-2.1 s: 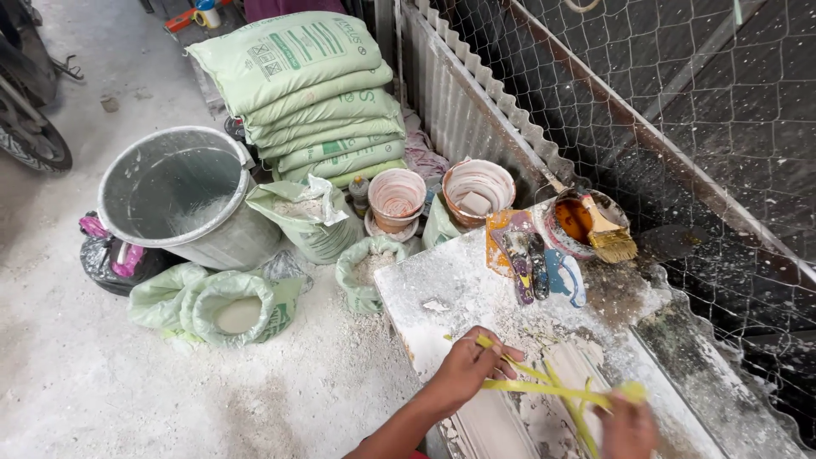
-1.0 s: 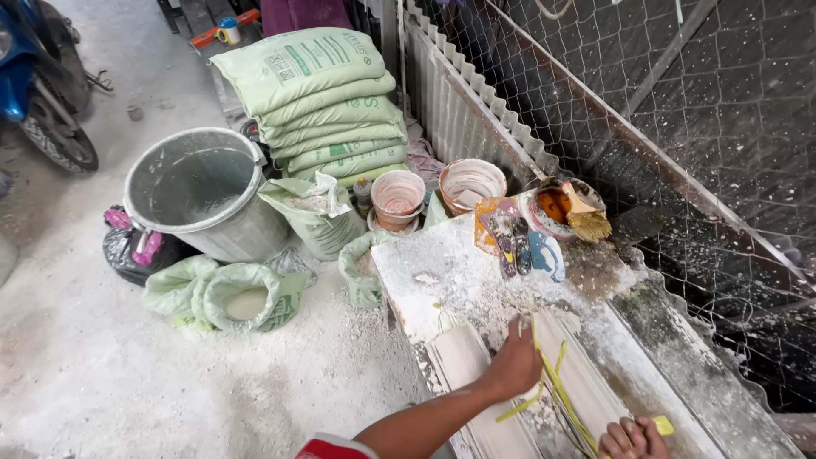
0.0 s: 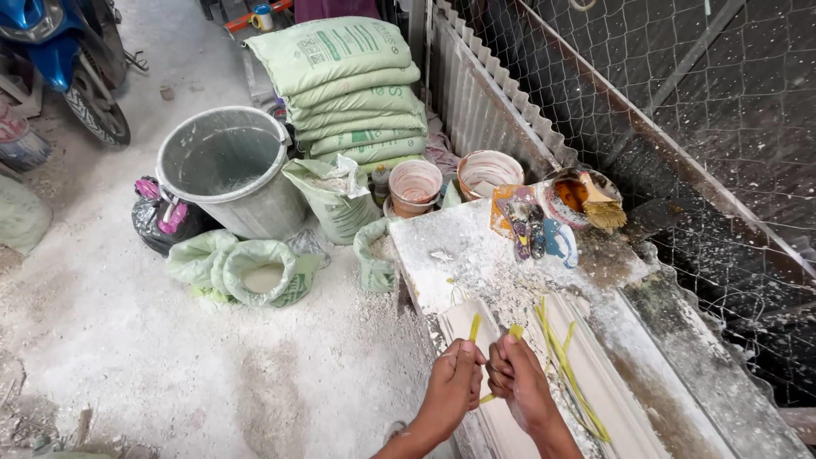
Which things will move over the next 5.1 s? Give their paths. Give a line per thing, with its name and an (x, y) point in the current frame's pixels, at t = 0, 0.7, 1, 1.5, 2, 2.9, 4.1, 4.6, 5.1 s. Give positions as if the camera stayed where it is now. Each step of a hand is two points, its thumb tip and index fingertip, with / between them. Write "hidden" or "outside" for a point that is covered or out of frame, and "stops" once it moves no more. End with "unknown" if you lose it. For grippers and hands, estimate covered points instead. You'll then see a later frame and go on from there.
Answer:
short yellow plastic string: (486, 398) (430, 338) (438, 366) (444, 375) (423, 361) (456, 320) hidden (447, 378) (441, 381)
left hand: (466, 342)/(479, 362) (417, 322)/(426, 339) (420, 323)/(426, 304) (420, 337)/(432, 318) (407, 362)/(415, 357) (432, 349)/(435, 349) (447, 406)/(453, 397) (457, 407)/(454, 381) (457, 413)/(459, 365)
right hand: (510, 337)/(505, 357) (429, 315)/(413, 321) (438, 329)/(426, 339) (434, 341)/(428, 357) (424, 367)/(425, 380) (447, 343)/(435, 336) (455, 391)/(447, 396) stops

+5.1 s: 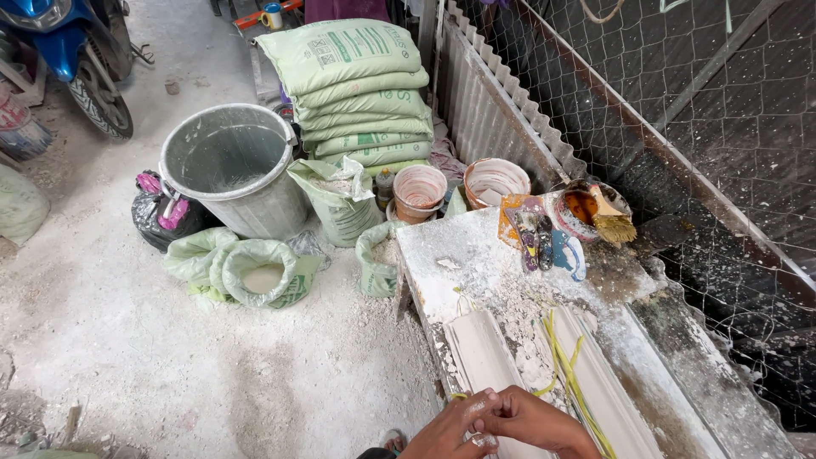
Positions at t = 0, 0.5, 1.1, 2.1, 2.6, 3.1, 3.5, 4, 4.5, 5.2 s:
short yellow plastic string: (470, 411) (463, 414) (477, 392) (482, 382) (476, 378) (478, 382) (472, 370) (510, 401) (494, 378) (503, 379)
left hand: (490, 446)/(489, 395) (465, 433)/(476, 424) (474, 377)/(478, 387) (476, 377)/(482, 383) (475, 381)/(478, 382) (475, 381)/(476, 388) (472, 374)/(473, 382) (487, 372)/(484, 383) (493, 385)/(488, 381) (492, 388)/(487, 378)
right hand: (479, 424)/(470, 426) (474, 409)/(470, 416) (483, 385)/(488, 385) (485, 384)/(491, 381) (484, 381)/(481, 375) (481, 385)/(477, 376) (480, 386)/(481, 375) (488, 383)/(492, 376) (498, 383)/(503, 377) (518, 378)/(522, 375)

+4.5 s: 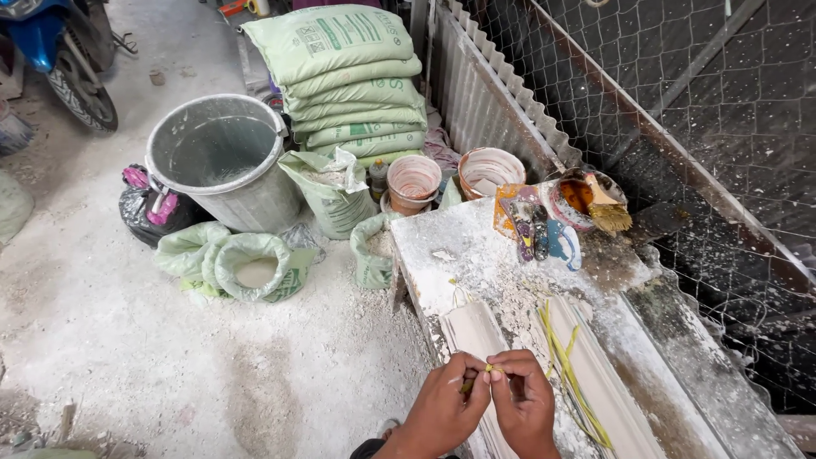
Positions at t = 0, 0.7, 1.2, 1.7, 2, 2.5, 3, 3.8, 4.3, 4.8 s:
short yellow plastic string: (488, 370) (497, 370) (491, 374) (487, 393) (483, 382) (483, 362) (465, 365) (488, 377) (455, 372) (482, 375)
left hand: (488, 378)/(483, 373) (486, 380)/(481, 370) (476, 375)/(476, 384) (457, 381)/(442, 404) (470, 396)/(473, 405) (446, 355)/(460, 366) (457, 353)/(465, 353) (489, 402)/(478, 402) (444, 333)/(438, 332) (469, 387)/(470, 401)
right hand: (493, 374)/(498, 368) (512, 368)/(516, 365) (491, 379)/(484, 382) (521, 403)/(518, 407) (491, 386)/(487, 391) (514, 365)/(509, 368) (487, 393)/(495, 398) (516, 366)/(515, 374) (473, 393)/(485, 400) (511, 371)/(511, 375)

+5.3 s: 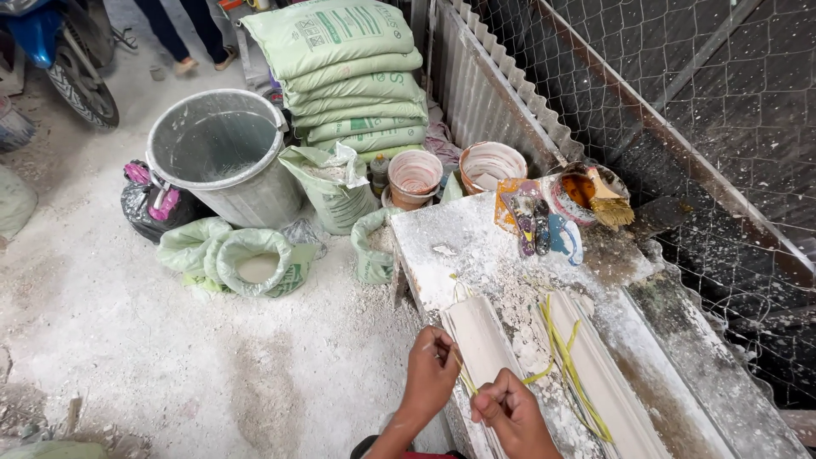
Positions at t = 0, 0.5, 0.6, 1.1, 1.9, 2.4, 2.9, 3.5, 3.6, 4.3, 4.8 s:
short yellow plastic string: (465, 376) (493, 392) (497, 394) (493, 417) (518, 435) (498, 374) (483, 324) stops
short yellow plastic string: (537, 376) (537, 376) (537, 376) (537, 376) (537, 376) (537, 376) (543, 362) outside outside outside outside
left hand: (456, 347)/(448, 345) (468, 394)/(469, 398) (473, 391)/(479, 402) (490, 393)/(484, 394) (490, 438)/(490, 448) (463, 332)/(468, 337) (487, 372)/(484, 361) (476, 452)/(480, 443) (471, 455)/(479, 453) (491, 422)/(495, 420) (476, 427)/(485, 412)
right hand: (479, 399)/(491, 405) (524, 388)/(524, 392) (525, 392)/(524, 393) (507, 408)/(511, 416) (540, 423)/(540, 424) (508, 422)/(509, 411) (505, 407)/(500, 400) (546, 389)/(532, 391) (549, 388)/(536, 396) (509, 420)/(497, 428) (494, 434)/(489, 451)

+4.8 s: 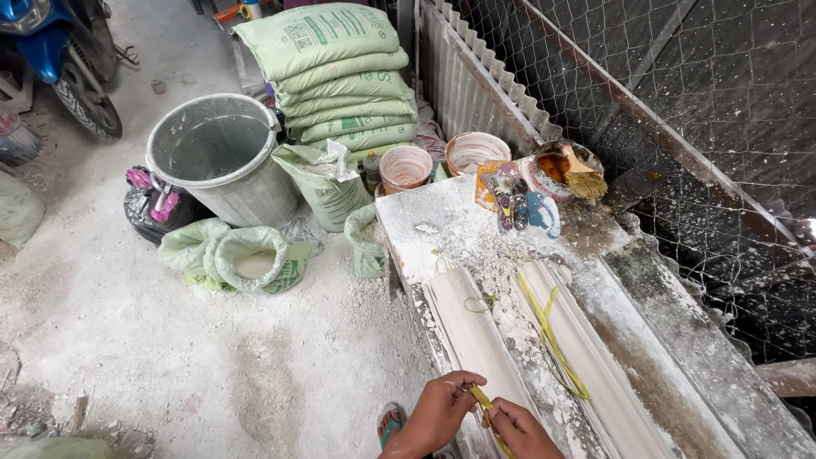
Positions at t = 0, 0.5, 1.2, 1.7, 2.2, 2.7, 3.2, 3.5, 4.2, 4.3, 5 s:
short yellow plastic string: (487, 408) (485, 437) (484, 437) (482, 413) (473, 414) (463, 415) (487, 375) (500, 377) (469, 393) (462, 409) (494, 440)
left hand: (473, 396)/(482, 383) (478, 419)/(489, 406) (474, 414)/(480, 407) (471, 414)/(478, 409) (463, 421)/(480, 411) (440, 415)/(453, 413) (460, 403)/(458, 402) (465, 408)/(461, 409) (486, 443)/(488, 425) (494, 451)/(497, 432) (500, 447)/(504, 420)
right hand: (492, 410)/(489, 427) (492, 412)/(487, 427) (485, 418)/(475, 417) (480, 420)/(471, 409) (482, 418)/(476, 418) (483, 420)/(476, 414) (471, 407)/(452, 392) (483, 399)/(465, 393) (493, 433)/(485, 433) (497, 447)/(490, 451) (504, 446)/outside

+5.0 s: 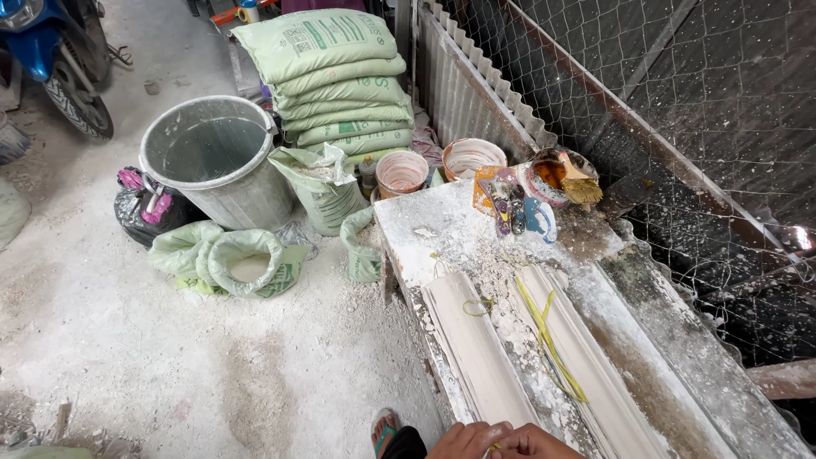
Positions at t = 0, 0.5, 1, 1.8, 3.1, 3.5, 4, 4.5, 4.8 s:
short yellow plastic string: (493, 448) (479, 434) (483, 421) (492, 403) (472, 396) (469, 388) (473, 396) (477, 405) (473, 407)
left hand: (495, 451)/(499, 424) (492, 453)/(494, 438) (478, 405)/(477, 414) (484, 399)/(489, 406) (466, 395)/(471, 401) (465, 392)/(467, 397) (480, 391)/(477, 396) (485, 404)/(481, 403) (486, 406)/(484, 403)
right hand: (498, 449)/outside (490, 440)/(486, 441) (489, 412)/(489, 411) (493, 408)/(500, 409) (472, 408)/(472, 390) (476, 402)/(476, 393) (489, 402)/(488, 394) (495, 398)/(494, 392) (498, 401)/(498, 395)

